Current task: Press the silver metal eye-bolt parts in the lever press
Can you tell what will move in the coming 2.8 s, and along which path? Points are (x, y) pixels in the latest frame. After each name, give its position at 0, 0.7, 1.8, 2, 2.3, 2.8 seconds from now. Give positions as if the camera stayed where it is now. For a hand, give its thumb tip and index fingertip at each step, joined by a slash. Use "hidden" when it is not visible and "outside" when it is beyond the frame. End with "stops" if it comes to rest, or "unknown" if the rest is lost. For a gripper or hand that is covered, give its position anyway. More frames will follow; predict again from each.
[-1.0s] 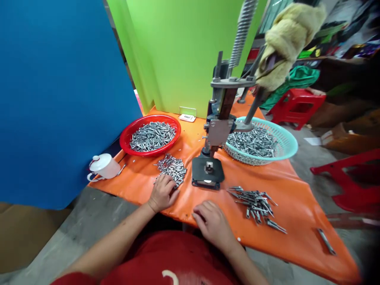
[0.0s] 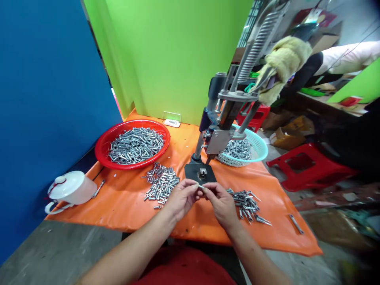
silver eye-bolt part: (201, 186) (202, 172) (207, 180) (208, 173) (205, 170) (204, 169)
left hand: (198, 185)/(196, 184) (200, 174)/(202, 170) (207, 178)/(210, 177) (205, 174)/(206, 173) stops
right hand: (203, 189)/(202, 187) (205, 173)/(204, 171) (209, 181)/(208, 178) (210, 173)/(211, 171) (206, 168)/(209, 168) (206, 166)/(209, 168)

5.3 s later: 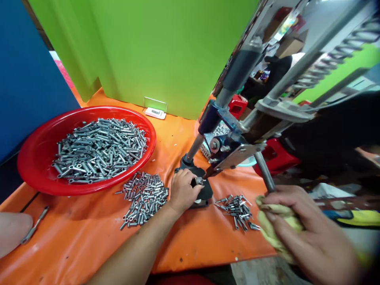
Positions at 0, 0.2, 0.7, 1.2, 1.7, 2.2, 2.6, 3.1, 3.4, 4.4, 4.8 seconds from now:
press lever wrapped in yellow cloth: (284, 228) (241, 198) hidden hidden hidden (379, 50) stops
silver eye-bolt part: (199, 182) (198, 180) (201, 182) (156, 162) (166, 167) (192, 184) (191, 183) (196, 184) hidden hidden hidden
silver eye-bolt part: hidden hidden hidden hidden (169, 205) (199, 182) (196, 182) hidden hidden (203, 180) (199, 181)
thin silver metal pin: hidden hidden hidden hidden hidden hidden hidden (220, 202) (216, 206) (206, 178) hidden
left hand: (202, 185)/(198, 181) (202, 184)/(198, 181) (205, 183)/(200, 187) (169, 158)/(163, 162) (178, 166)/(175, 169) (197, 190)/(200, 178) (197, 186)/(199, 178) (199, 187)/(199, 175) (213, 207)/(213, 204) (203, 182)/(206, 182) (203, 182)/(204, 183)
right hand: (267, 205)/(269, 200) (238, 196)/(238, 190) unknown

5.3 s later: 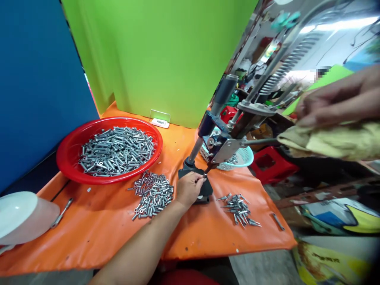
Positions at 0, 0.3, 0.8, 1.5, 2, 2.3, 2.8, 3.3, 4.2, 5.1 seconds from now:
press lever wrapped in yellow cloth: (264, 129) (249, 153) (231, 182) (234, 186) (254, 202) (305, 95) (297, 78) stops
silver eye-bolt part: (201, 178) (200, 179) (200, 179) (200, 180) (202, 181) (184, 166) (167, 161) (175, 165) (195, 183) (195, 180)
silver eye-bolt part: hidden hidden hidden hidden hidden hidden hidden hidden (205, 185) (200, 178)
left hand: (204, 178)/(204, 177) (203, 182)/(201, 176) (202, 182)/(200, 176) (200, 183)/(202, 177) (208, 180)/(204, 184) (192, 168)/(190, 166) (176, 157)/(173, 162) (186, 164)/(181, 167) (209, 187)/(205, 189) (198, 181)/(199, 176)

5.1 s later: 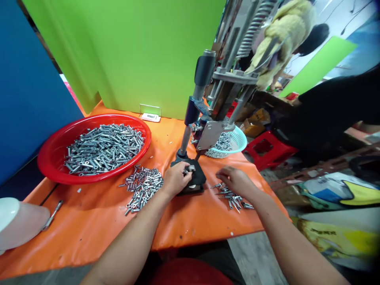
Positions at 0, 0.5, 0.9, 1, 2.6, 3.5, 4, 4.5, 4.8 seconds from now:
press lever wrapped in yellow cloth: (283, 41) (283, 41) (283, 41) (283, 41) hidden (260, 185) (221, 173) (286, 75) (277, 46)
silver eye-bolt part: (192, 168) (192, 170) (193, 171) (191, 168) (191, 168) (192, 169) (189, 169) (160, 153) (153, 153)
thin silver metal pin: hidden (207, 177) (199, 168) (197, 165) hidden hidden hidden hidden hidden
left hand: (190, 172)/(191, 166) (199, 181)/(202, 176) (195, 172)/(194, 170) (194, 171)/(191, 166) (194, 167)/(195, 168) (194, 171)/(192, 167) (196, 168)/(194, 167) (171, 153)/(169, 151) (163, 149)/(161, 150)
right hand: (219, 174)/(217, 175) (214, 182)/(214, 182) (201, 168)/(201, 167) (200, 165)/(201, 163) unknown

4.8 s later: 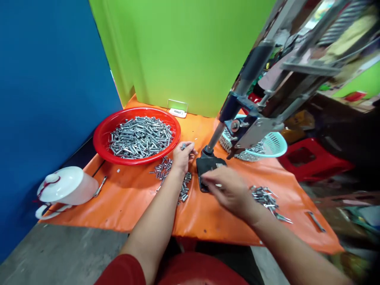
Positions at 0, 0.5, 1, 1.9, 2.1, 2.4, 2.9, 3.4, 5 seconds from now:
silver eye-bolt part: (183, 146) (189, 149) (211, 166) (212, 167) (213, 167) (214, 168) hidden hidden hidden
silver eye-bolt part: hidden (190, 191) (222, 173) (219, 166) stops
thin silver metal pin: hidden hidden hidden hidden hidden hidden (270, 178) (228, 161) hidden
left hand: (195, 143)/(191, 145) (202, 149)/(198, 151) (226, 169)/(221, 172) (219, 170)/(220, 163) (217, 170)/(220, 163) (217, 170)/(219, 163) (224, 168)/(224, 166) (222, 167)/(222, 165) (224, 165)/(225, 166)
right hand: (210, 179)/(207, 176) (194, 191)/(194, 192) (226, 175)/(224, 172) (224, 169)/(221, 166) (221, 168)/(219, 167) (258, 174)/(256, 172) (264, 178)/(267, 179) (229, 163)/(231, 160) unknown

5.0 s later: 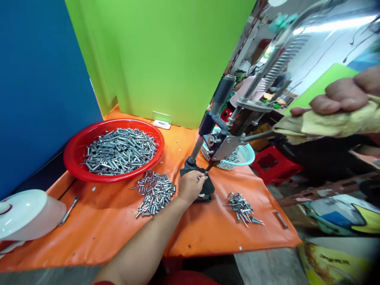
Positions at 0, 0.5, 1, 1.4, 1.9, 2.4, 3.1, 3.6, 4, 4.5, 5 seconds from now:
press lever wrapped in yellow cloth: hidden hidden (323, 184) (263, 189) (232, 178) (252, 143) (289, 79) stops
silver eye-bolt part: (200, 177) (200, 176) (200, 177) (201, 177) (199, 177) (197, 171) (167, 159) (169, 159) (192, 179) (194, 178) (196, 177)
silver eye-bolt part: hidden hidden hidden hidden hidden hidden hidden hidden (203, 185) (203, 178) (202, 175)
left hand: (205, 176)/(206, 177) (205, 176)/(205, 175) (204, 180)/(201, 175) (204, 179)/(200, 176) (206, 178)/(202, 175) (204, 173)/(203, 178) (177, 156)/(172, 160) (180, 158)/(175, 160) (205, 182)/(200, 184) (201, 182)/(202, 173) (200, 179)/(200, 173)

